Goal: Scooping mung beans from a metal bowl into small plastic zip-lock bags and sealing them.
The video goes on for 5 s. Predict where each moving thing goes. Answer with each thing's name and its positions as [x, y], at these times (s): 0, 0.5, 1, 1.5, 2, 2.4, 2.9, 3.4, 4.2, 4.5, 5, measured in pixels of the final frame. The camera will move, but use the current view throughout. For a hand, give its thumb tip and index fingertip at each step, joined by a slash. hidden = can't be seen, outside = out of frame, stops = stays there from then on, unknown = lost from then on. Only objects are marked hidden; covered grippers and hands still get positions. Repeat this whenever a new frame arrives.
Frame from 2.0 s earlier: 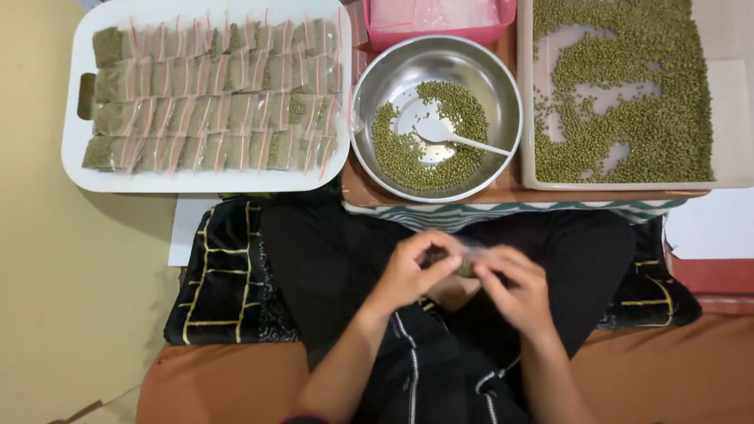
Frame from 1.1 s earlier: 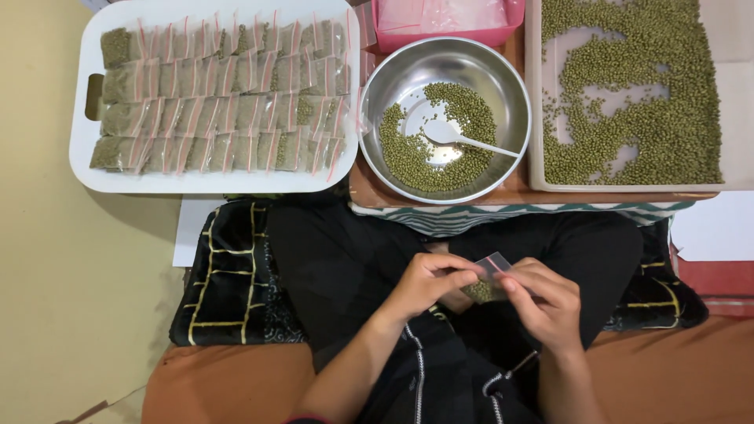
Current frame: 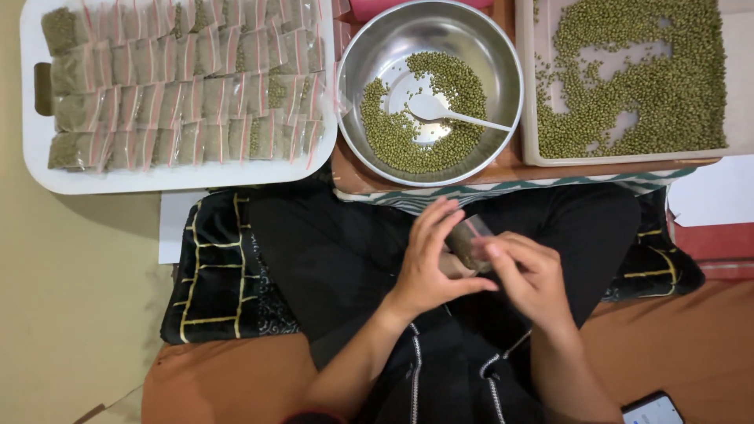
small zip-lock bag of mung beans: [470, 243] [464, 240] [465, 244] [467, 253] [465, 246] [396, 151] [387, 141] [387, 138] [385, 136] stops
left hand: [496, 288]/[461, 208] [487, 259]/[459, 214] [483, 249]/[463, 208] [477, 268]/[478, 227] [481, 254]/[475, 218] [397, 169]/[394, 131] [384, 156]/[377, 134] [381, 156]/[373, 141] [377, 146]/[375, 132] stops
right hand: [490, 246]/[478, 248] [479, 234]/[482, 228] [491, 246]/[496, 224] [499, 260]/[486, 255] [491, 248]/[478, 236] [500, 237]/[496, 225] [488, 241]/[485, 229] stops

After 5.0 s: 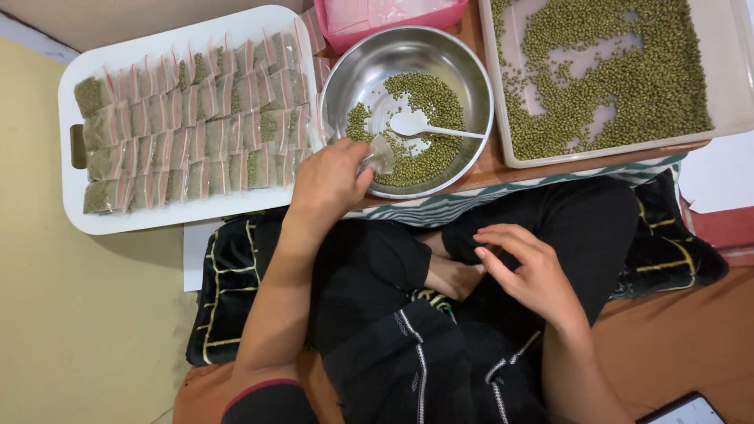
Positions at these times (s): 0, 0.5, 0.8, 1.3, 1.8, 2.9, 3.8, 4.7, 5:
small zip-lock bag of mung beans: [377, 155] [376, 155] [376, 153] [390, 157] [445, 210] [463, 256] [378, 146] [287, 17] [287, 17]
left hand: [371, 169]/[365, 158] [370, 170]/[365, 158] [370, 170]/[367, 150] [425, 162]/[393, 132] [471, 238]/[453, 180] [460, 263]/[459, 245] [358, 183]/[371, 171] [344, 160]/[352, 158] [347, 131]/[362, 137]
right hand: [482, 255]/[476, 239] [483, 254]/[477, 238] [483, 255]/[478, 239] [485, 245]/[480, 229] [475, 206]/[470, 201] [481, 257]/[479, 257] [394, 150]/[391, 143] outside [425, 89]/[423, 88]

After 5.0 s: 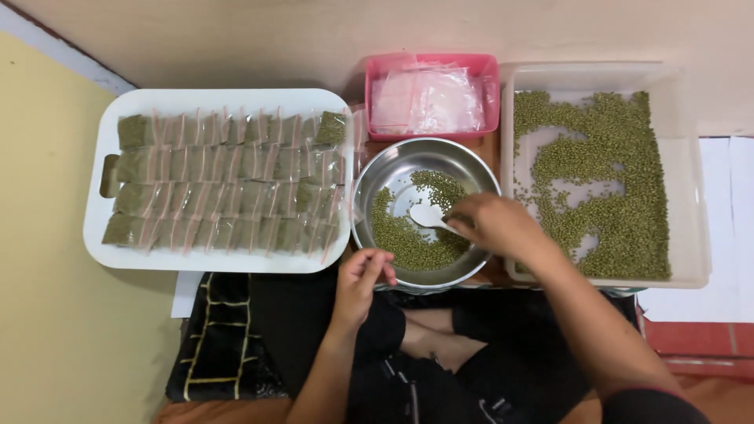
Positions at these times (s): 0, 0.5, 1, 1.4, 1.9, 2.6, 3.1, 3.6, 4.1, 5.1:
small clear zip-lock bag: hidden hidden hidden [468, 123] [427, 265] [435, 290] [434, 299] stops
left hand: [382, 254]/[393, 256] [425, 271]/[424, 261] [424, 274]/[424, 260] [410, 252]/[405, 240] [427, 270]/[419, 268] [448, 314]/[448, 260] [449, 324]/[449, 275] [451, 325]/[451, 267] [454, 315]/[452, 271] [451, 318]/[449, 273]
right hand: [458, 223]/[453, 218] [451, 135]/[452, 119] [432, 129]/[452, 112] [455, 127]/[457, 122] [450, 278]/[448, 263] [453, 301]/[447, 294] [450, 308]/[442, 297] stops

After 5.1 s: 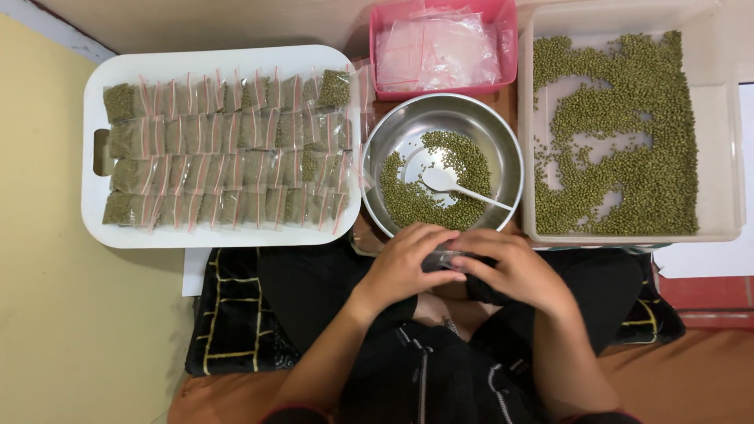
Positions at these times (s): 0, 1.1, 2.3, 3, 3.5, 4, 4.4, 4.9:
small clear zip-lock bag: [442, 259] [379, 242] [390, 251] [389, 254] [389, 254] [393, 255] [389, 256] [387, 261]
white plastic spoon: [457, 187] [446, 167] [465, 171] [471, 135] [481, 129] [487, 185] [479, 172] [453, 164]
left hand: [462, 277]/[459, 232] [408, 253]/[376, 220] [415, 263]/[390, 228] [415, 267]/[390, 233] [417, 269]/[392, 233] [419, 269]/[394, 232] [417, 271]/[393, 234] [414, 275]/[390, 237]
right hand: [457, 266]/[450, 251] [452, 153]/[448, 155] [495, 172]/[486, 176] [480, 143]/[481, 144] [501, 134]/[498, 134] [516, 186]/[512, 187] [499, 174]/[490, 174] [464, 160]/[460, 158]

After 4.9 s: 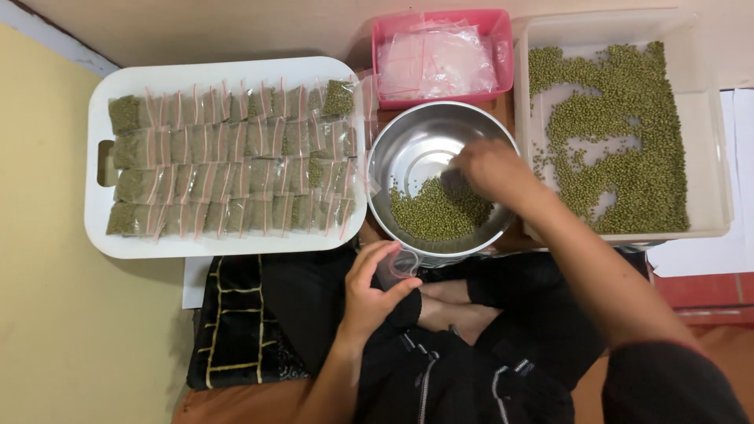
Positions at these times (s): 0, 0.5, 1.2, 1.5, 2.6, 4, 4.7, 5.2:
small clear zip-lock bag: [397, 267] [397, 265] [402, 274] [388, 276] [400, 273] [425, 220] [431, 224] [413, 218]
white plastic spoon: [454, 172] [464, 182] [464, 140] [454, 171] [491, 153] [496, 193] [485, 208] [493, 173]
left hand: [424, 280]/[399, 244] [424, 279]/[399, 243] [429, 288]/[402, 247] [414, 291]/[387, 253] [426, 290]/[399, 250] [452, 227]/[422, 195] [462, 231]/[433, 195] [441, 225]/[411, 195]
right hand: [464, 168]/[459, 166] [484, 184]/[478, 185] [486, 146]/[482, 148] [467, 173]/[465, 173] [519, 149]/[514, 154] [522, 203]/[517, 193] [505, 217]/[506, 212] [517, 187]/[510, 177]

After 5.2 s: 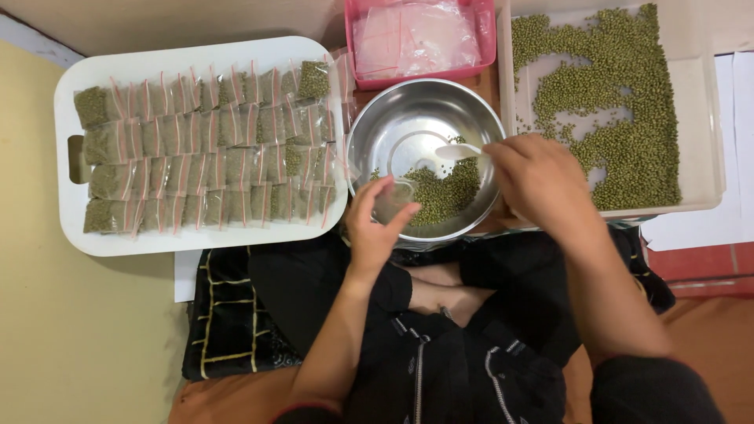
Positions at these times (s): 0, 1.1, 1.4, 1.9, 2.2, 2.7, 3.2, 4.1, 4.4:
small clear zip-lock bag: [394, 200] [405, 197] [397, 197] [374, 203] [390, 199] [402, 197] [375, 199] [392, 192] [380, 195]
white plastic spoon: [474, 151] [461, 168] [454, 157] [442, 175] [448, 170] [443, 172] [430, 180] [456, 145] [444, 176]
left hand: [422, 206]/[390, 177] [435, 205]/[403, 170] [427, 203]/[394, 171] [404, 210]/[366, 181] [422, 207]/[386, 175] [433, 199]/[400, 168] [404, 204]/[369, 176] [424, 196]/[390, 166] [411, 198]/[376, 170]
right hand: [498, 165]/[491, 155] [486, 179]/[479, 169] [483, 171]/[471, 158] [452, 180]/[445, 175] [468, 175]/[463, 166] [471, 178]/[457, 169] [446, 186]/[439, 182] [479, 161]/[473, 151] [459, 182]/[456, 177]

